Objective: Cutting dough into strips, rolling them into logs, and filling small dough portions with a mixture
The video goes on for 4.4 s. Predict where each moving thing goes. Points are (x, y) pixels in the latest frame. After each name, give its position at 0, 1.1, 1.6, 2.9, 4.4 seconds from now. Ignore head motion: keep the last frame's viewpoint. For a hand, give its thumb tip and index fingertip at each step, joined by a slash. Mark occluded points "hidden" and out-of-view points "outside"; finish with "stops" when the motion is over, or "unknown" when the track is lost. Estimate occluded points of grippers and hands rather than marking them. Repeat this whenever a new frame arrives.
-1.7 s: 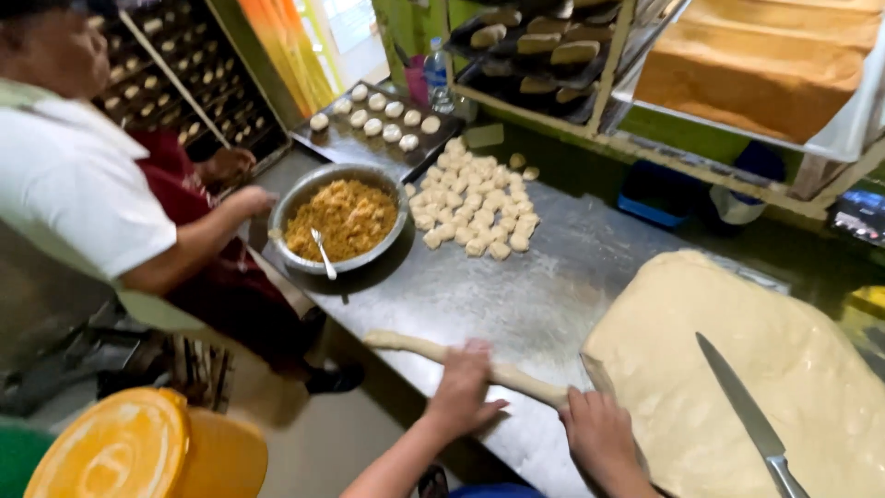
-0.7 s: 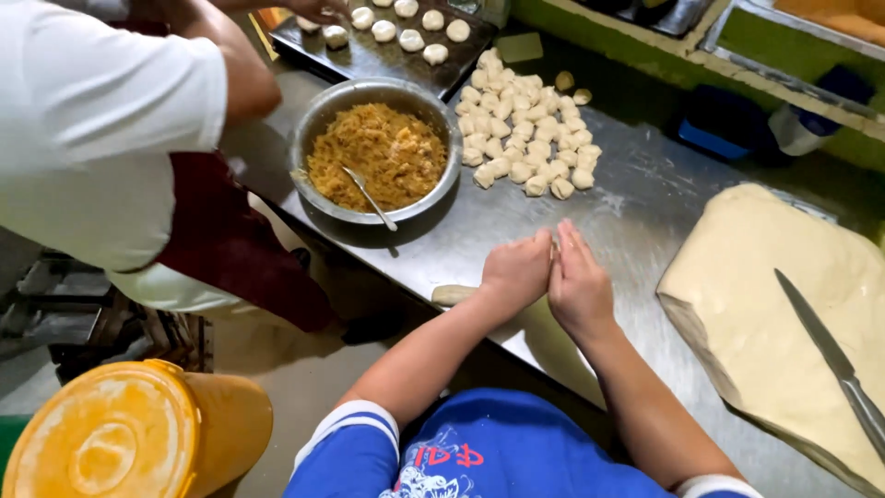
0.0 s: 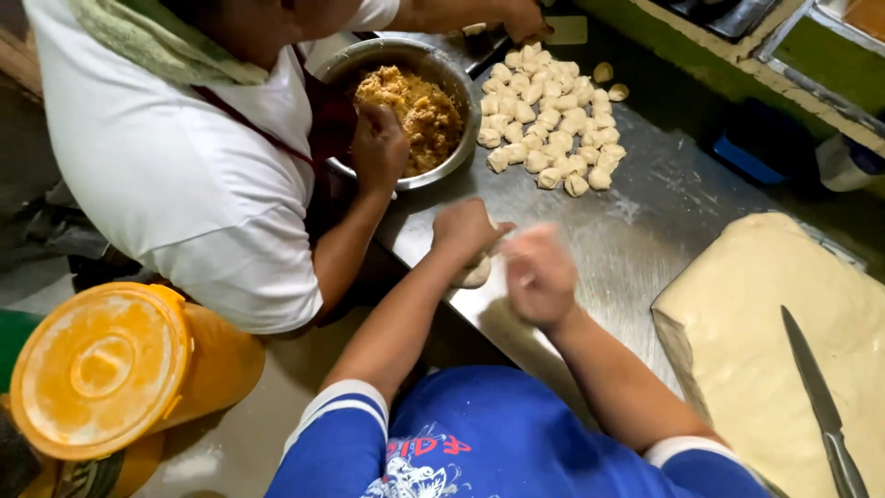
long dough log: (473, 270) (460, 263) hidden (437, 264) (485, 182)
left hand: (506, 225)/(477, 217) (483, 240)/(480, 190) (502, 231)/(499, 233) (461, 216)/(448, 216) (489, 182)/(490, 176)
right hand: (496, 271)/(508, 267) (494, 198)/(496, 186) (488, 201)/(497, 222) (442, 244)/(451, 244) (535, 224)/(546, 215)

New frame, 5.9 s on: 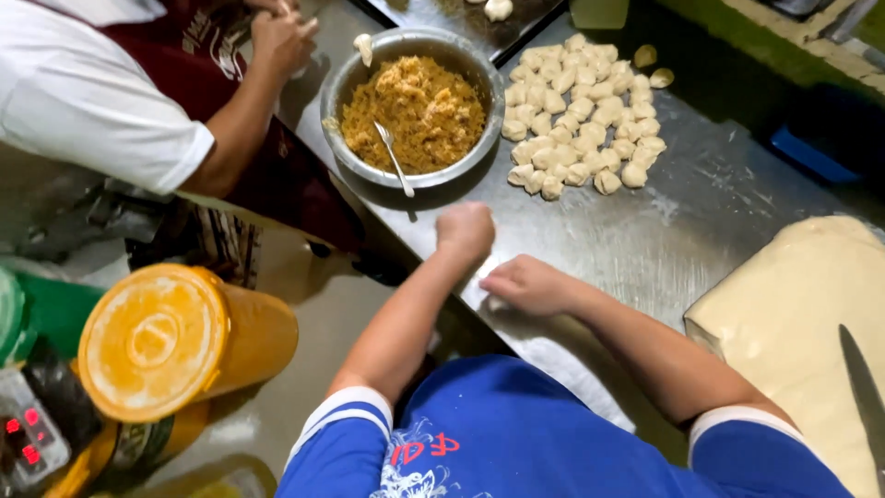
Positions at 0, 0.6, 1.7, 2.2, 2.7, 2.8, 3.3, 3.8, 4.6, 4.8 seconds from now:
long dough log: hidden (476, 251) (470, 208) (480, 232) (440, 246) (435, 244) (421, 250) (406, 257) (461, 246) (452, 251)
left hand: (494, 227)/(481, 231) (490, 240)/(476, 188) (514, 217)/(464, 207) (481, 250)/(492, 192) (504, 246)/(501, 249) (492, 244)/(487, 245) (473, 258)/(477, 214) (470, 243)/(464, 249) (469, 261)/(466, 253) (477, 256)/(467, 257)
right hand: (494, 267)/(494, 277) (499, 203)/(504, 201) (542, 249)/(555, 208) (489, 229)/(484, 216) (491, 229)/(502, 253) (479, 267)/(483, 278) (471, 245)/(468, 228) (459, 263)/(458, 273) (472, 241)/(462, 232) (461, 226)/(461, 238)

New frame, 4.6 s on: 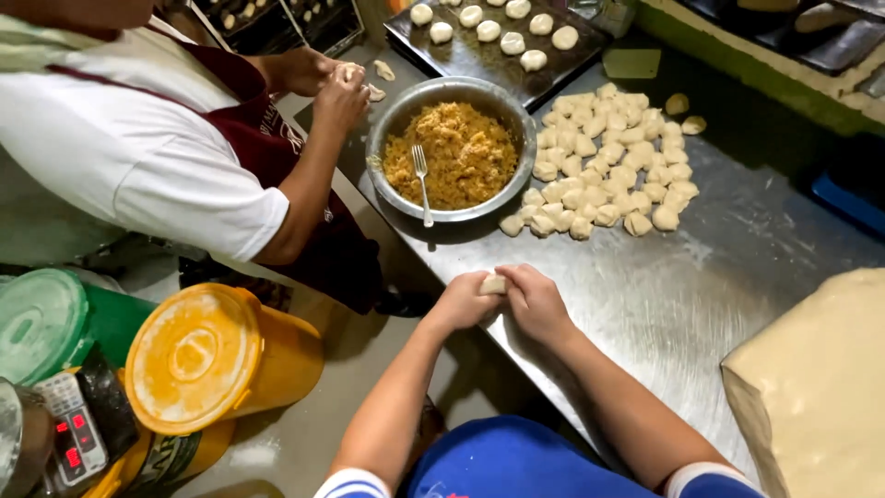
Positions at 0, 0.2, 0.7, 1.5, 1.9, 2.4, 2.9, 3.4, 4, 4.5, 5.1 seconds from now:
long dough log: (492, 285) (483, 289) (461, 300) (444, 321) (436, 332) (438, 310) (478, 328) (525, 350) (473, 339) (434, 330) (458, 345)
left hand: (500, 300)/(497, 292) (508, 295)/(498, 296) (485, 321)/(462, 289) (512, 308)/(506, 320) (447, 335)/(437, 336) (457, 306)/(455, 300) (510, 301)/(500, 249) (522, 366)/(524, 348) (481, 333)/(464, 330) (429, 348)/(438, 298) (463, 327)/(459, 347)
right hand: (504, 281)/(494, 272) (494, 266)/(493, 278) (497, 275)/(516, 253) (509, 301)/(507, 307) (468, 360)/(465, 349) (467, 358)/(490, 376) (515, 388)/(518, 379) (532, 366)/(527, 347) (470, 395)/(473, 407) (446, 329)/(453, 310) (450, 347)/(455, 331)

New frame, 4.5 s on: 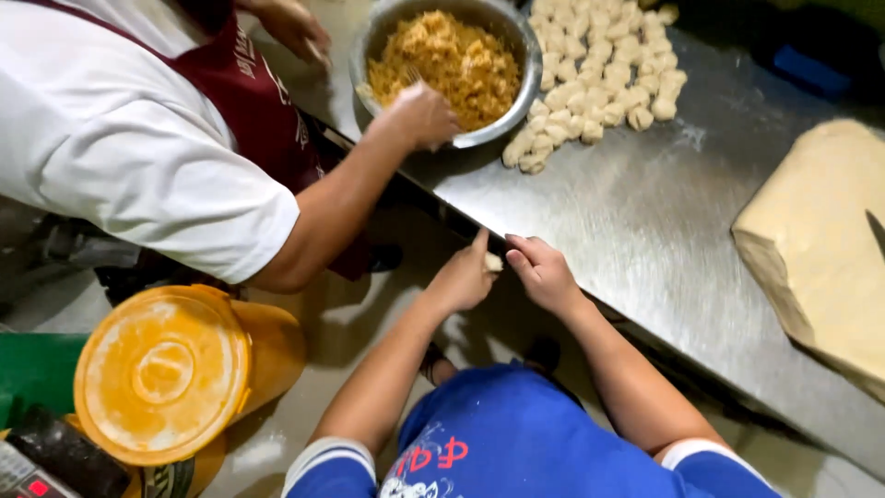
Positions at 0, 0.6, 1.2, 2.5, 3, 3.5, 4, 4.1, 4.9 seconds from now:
long dough log: (492, 263) (545, 264) hidden hidden hidden hidden hidden hidden hidden
steel kitchen knife: (877, 232) (877, 232) (877, 232) (877, 232) (877, 232) (824, 284) (843, 308) (862, 335) (744, 235)
small dough piece: hidden hidden (666, 172) (588, 159) stops
left hand: (495, 281)/(487, 231) (547, 245)/(535, 270) (447, 343)/(464, 368) outside outside (872, 416)/(864, 394) (877, 373)/(862, 336) (880, 378)/(876, 347) (791, 283)/(785, 248)
right hand: (509, 258)/(508, 239) (556, 263)/(536, 252) (670, 183)/(680, 159) outside outside outside outside outside (817, 260)/(831, 265)

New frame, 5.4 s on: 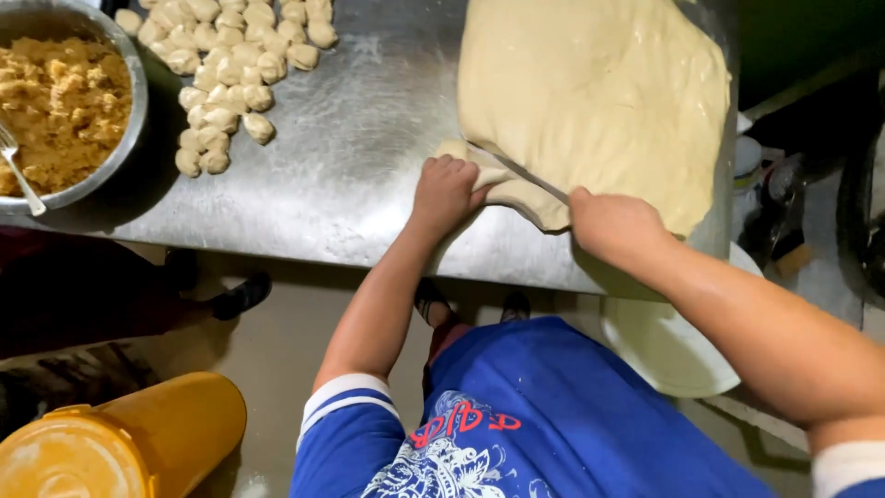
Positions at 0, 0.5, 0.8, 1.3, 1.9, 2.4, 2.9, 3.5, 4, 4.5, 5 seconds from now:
steel kitchen knife: (536, 181) (679, 179) (618, 90) stops
thick dough strip: (505, 187) (507, 222) (492, 225) (409, 228) (359, 209) (352, 203) (342, 209) (274, 220) (288, 217) (285, 217) (243, 212)
left hand: (491, 189)/(468, 182) (483, 249)/(462, 205) (500, 244)/(469, 212) (418, 235)/(366, 206) (346, 236)/(334, 198) (305, 230)/(267, 186) (473, 217)/(463, 196) (317, 178)/(322, 187) (308, 185)/(290, 148) (282, 174)/(257, 162) (315, 175)/(305, 175)
right hand: (584, 210)/(589, 214) (733, 234)/(750, 227) (514, 245)/(510, 211) (418, 239)/(416, 202) (357, 232)/(358, 189) (422, 218)/(421, 175) (460, 211)/(455, 199) (330, 234)/(362, 232) (287, 170)/(273, 165) (245, 187)/(248, 173) (277, 141)/(287, 153)

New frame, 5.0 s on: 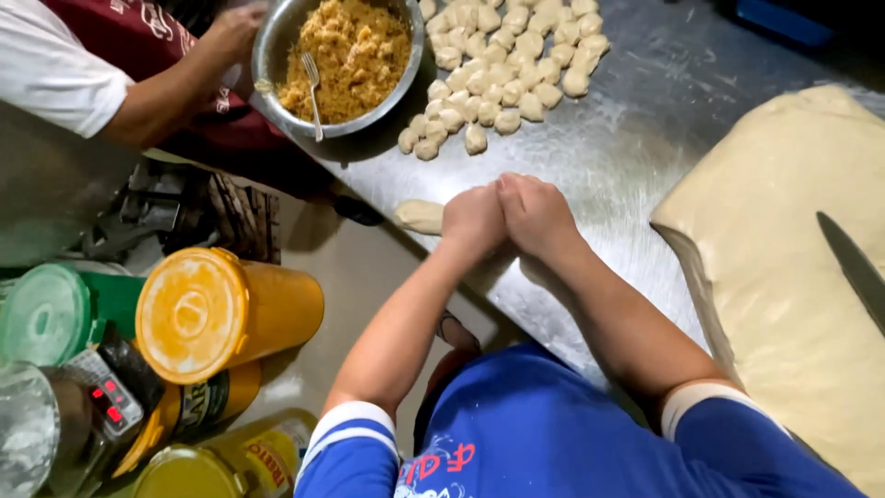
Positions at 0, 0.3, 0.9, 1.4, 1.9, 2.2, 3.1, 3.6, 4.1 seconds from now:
thick dough strip: (436, 219) (458, 227) (428, 218) (462, 213) (441, 208) (466, 204) (474, 197) (422, 210) (480, 192)
left hand: (506, 214)/(496, 208) (468, 189)/(458, 190) (511, 207)/(508, 207) (522, 191)/(503, 147) (523, 189)/(516, 190) (524, 186)/(500, 158) (503, 198)/(494, 155) (490, 191)/(483, 191) (480, 209)/(496, 179)
right hand: (500, 184)/(498, 190) (476, 233)/(483, 237) (495, 173)/(501, 184) (519, 131)/(525, 105) (528, 162)/(527, 188) (526, 166)/(540, 154) (515, 166)/(522, 141) (491, 183)/(494, 208) (496, 184)/(484, 175)

